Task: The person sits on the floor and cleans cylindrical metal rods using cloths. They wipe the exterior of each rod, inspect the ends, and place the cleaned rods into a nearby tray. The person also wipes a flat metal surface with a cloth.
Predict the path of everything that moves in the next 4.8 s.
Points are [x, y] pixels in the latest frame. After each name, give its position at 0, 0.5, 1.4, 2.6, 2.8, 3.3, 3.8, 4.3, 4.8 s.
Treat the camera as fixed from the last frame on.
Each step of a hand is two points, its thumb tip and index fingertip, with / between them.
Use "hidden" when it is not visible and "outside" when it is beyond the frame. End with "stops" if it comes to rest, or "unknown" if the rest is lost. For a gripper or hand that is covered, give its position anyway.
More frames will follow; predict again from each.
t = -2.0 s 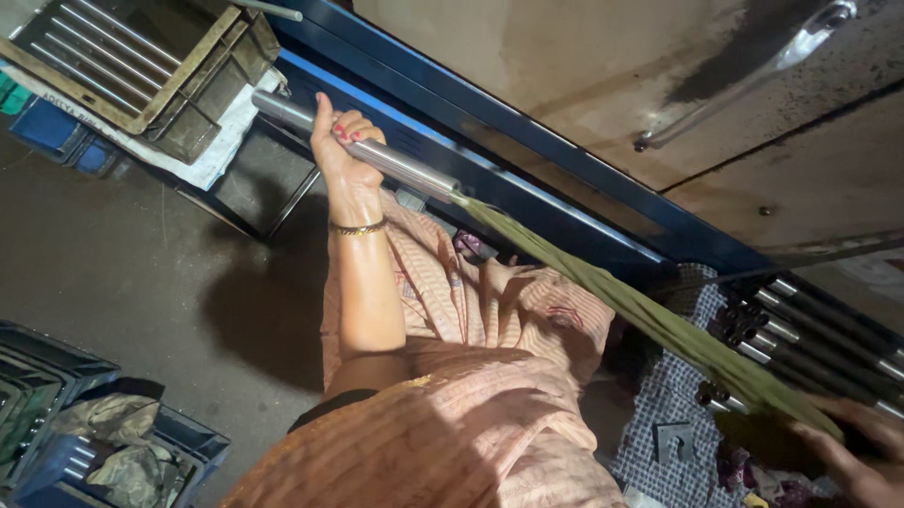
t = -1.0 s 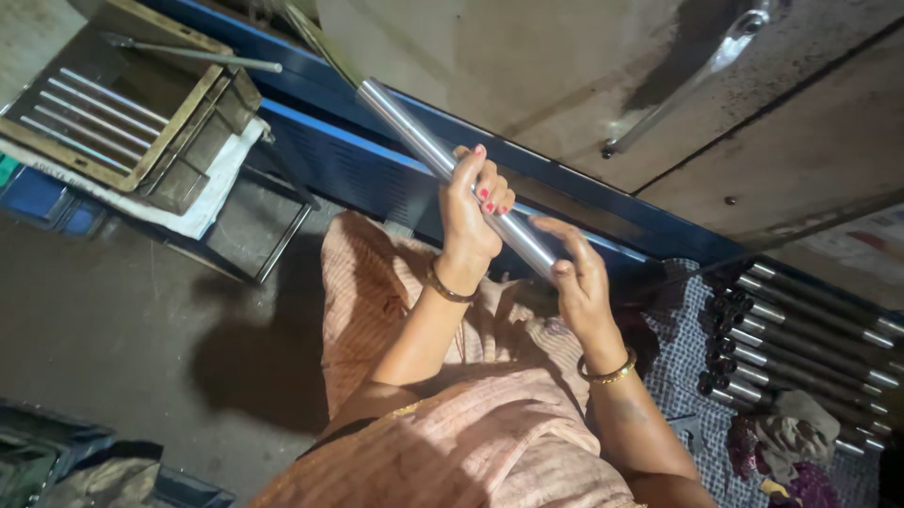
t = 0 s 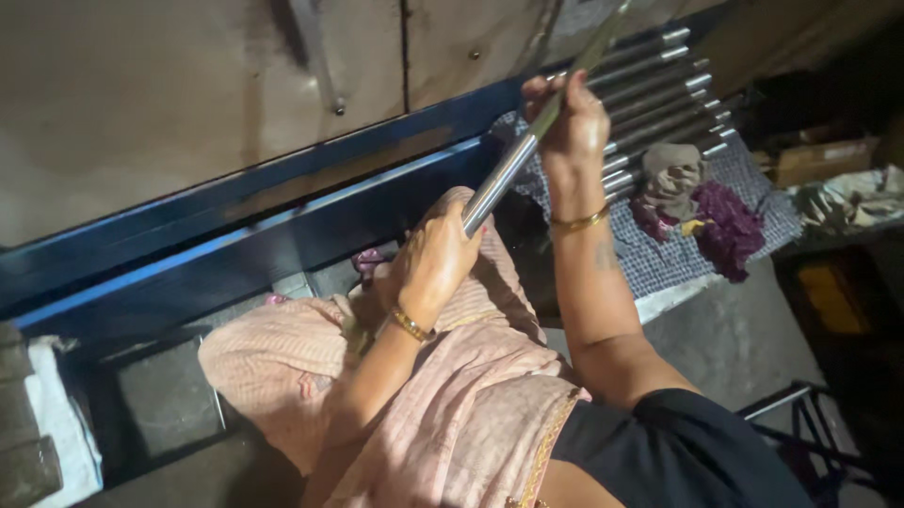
shiny steel tube: [475, 214] [480, 224] [384, 200] [324, 275] [254, 312] [288, 370] [302, 338] [303, 329] [260, 378]
long olive green cloth: [568, 87] [602, 81] [658, 173] [602, 259] stops
left hand: [481, 229]/[463, 212] [493, 237]/[472, 225] [407, 210]/[385, 206] [322, 278]/[309, 266] [286, 284]/[257, 298] [307, 327]/[280, 304] [331, 299]/[319, 294] [317, 309]/[293, 302] [282, 370]/[269, 352]
right hand: [588, 73]/[565, 86] [595, 116]/[539, 104] [808, 128]/[771, 124] [353, 284]/[331, 261] [326, 333]/[296, 328] [281, 389]/[246, 375] [287, 368]/[252, 350] [308, 345]/[279, 330] [319, 343]/[295, 334]

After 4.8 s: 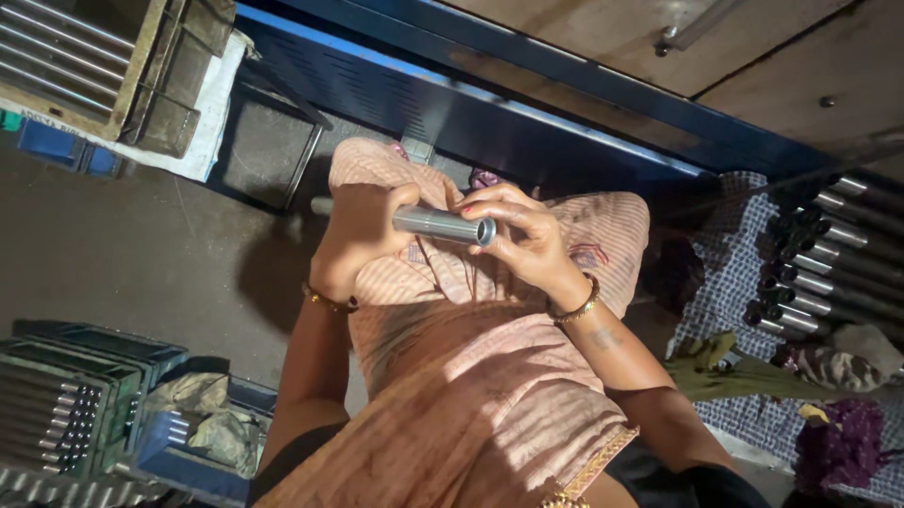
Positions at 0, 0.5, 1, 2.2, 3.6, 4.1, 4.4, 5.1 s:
shiny steel tube: [403, 219] [437, 213] [354, 181] [446, 242] [398, 208] [367, 202] [345, 198] [329, 184]
left hand: [411, 224]/[415, 203] [434, 211]/[429, 199] [295, 128]/[313, 164] [453, 194]/[475, 202] [370, 199]/[372, 195] [349, 192]/[352, 191] [329, 186]/[333, 184] [336, 181]/[321, 173]
right hand: [478, 236]/[468, 213] [490, 225]/[487, 185] [489, 251]/[489, 186] [432, 283]/[429, 225] [442, 217]/[466, 180] [436, 219]/[461, 188] [427, 226]/[452, 194] [426, 224]/[451, 197]

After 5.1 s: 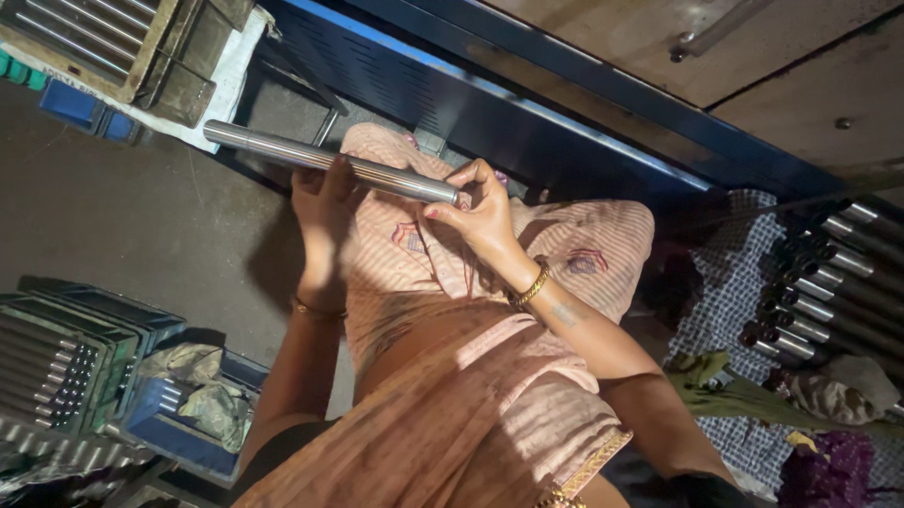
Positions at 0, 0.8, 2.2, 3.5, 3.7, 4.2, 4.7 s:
shiny steel tube: [333, 162] [241, 84] outside outside outside outside hidden
left hand: [341, 160]/[327, 151] [324, 112]/[259, 82] outside outside outside [744, 51]/[806, 1] outside
right hand: [427, 211]/[455, 187] [381, 168]/[386, 162] [365, 123]/[364, 125] [447, 112]/[446, 114] [515, 81]/[513, 83] outside unknown

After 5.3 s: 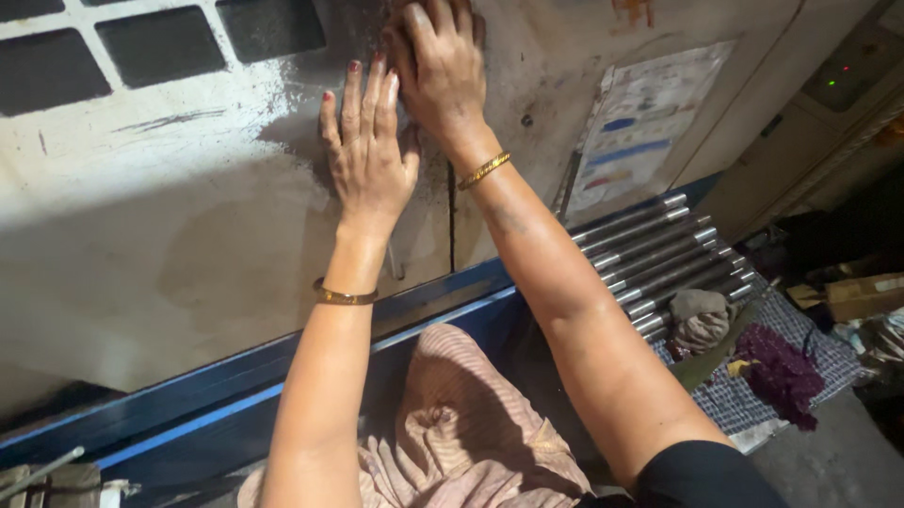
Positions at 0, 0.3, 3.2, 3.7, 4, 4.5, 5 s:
left hand: [408, 140]/[392, 73] [412, 144]/[392, 74] [396, 160]/[407, 111] [401, 165]/[413, 133] [410, 168]/[417, 144] [417, 173]/[426, 165] [412, 178]/[424, 172]
right hand: [390, 33]/[400, 10] [391, 31]/[406, 17] [410, 34]/[432, 32] unknown

